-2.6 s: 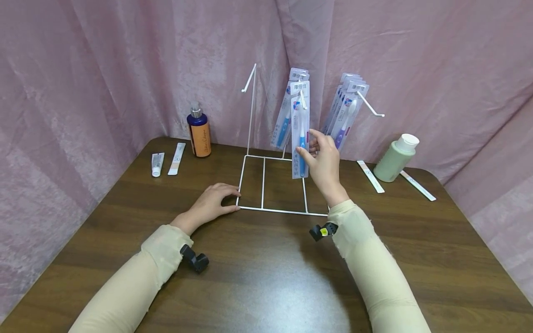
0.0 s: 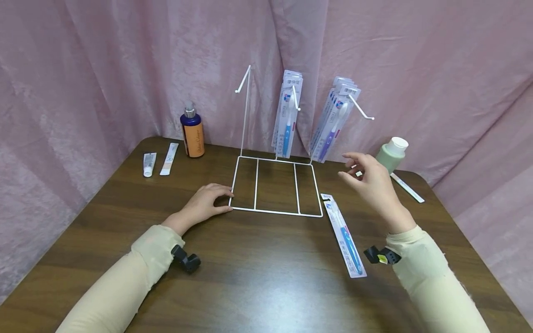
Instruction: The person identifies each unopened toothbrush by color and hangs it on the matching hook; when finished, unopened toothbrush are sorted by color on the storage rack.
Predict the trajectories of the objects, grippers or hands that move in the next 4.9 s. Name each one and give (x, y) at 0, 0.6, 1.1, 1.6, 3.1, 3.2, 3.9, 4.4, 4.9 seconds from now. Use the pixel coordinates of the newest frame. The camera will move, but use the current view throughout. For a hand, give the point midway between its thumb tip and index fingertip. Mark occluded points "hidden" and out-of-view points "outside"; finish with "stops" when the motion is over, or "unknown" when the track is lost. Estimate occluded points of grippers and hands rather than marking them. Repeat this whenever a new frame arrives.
packaged blue toothbrush: (343, 234) (343, 234) (343, 234) (344, 234) (362, 213) (366, 209) (387, 165) (364, 151) (326, 149)
right hand: (338, 164) (364, 197) (356, 221) (345, 231) (360, 214) (364, 210) (383, 178) (362, 167) (326, 165)

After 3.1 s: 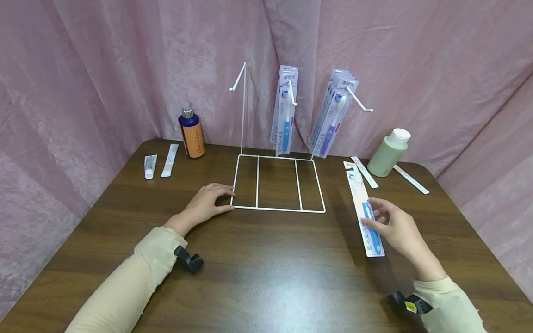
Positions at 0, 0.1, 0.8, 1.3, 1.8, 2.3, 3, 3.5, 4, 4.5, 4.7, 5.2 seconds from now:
packaged blue toothbrush: (364, 208) (368, 204) (387, 159) (362, 144) (324, 145) (306, 144) (296, 143) (293, 137) (289, 129) (285, 124) stops
right hand: (362, 209) (367, 204) (384, 172) (361, 162) (325, 160) (309, 159) (299, 158) (294, 153) (288, 145) (284, 141) stops

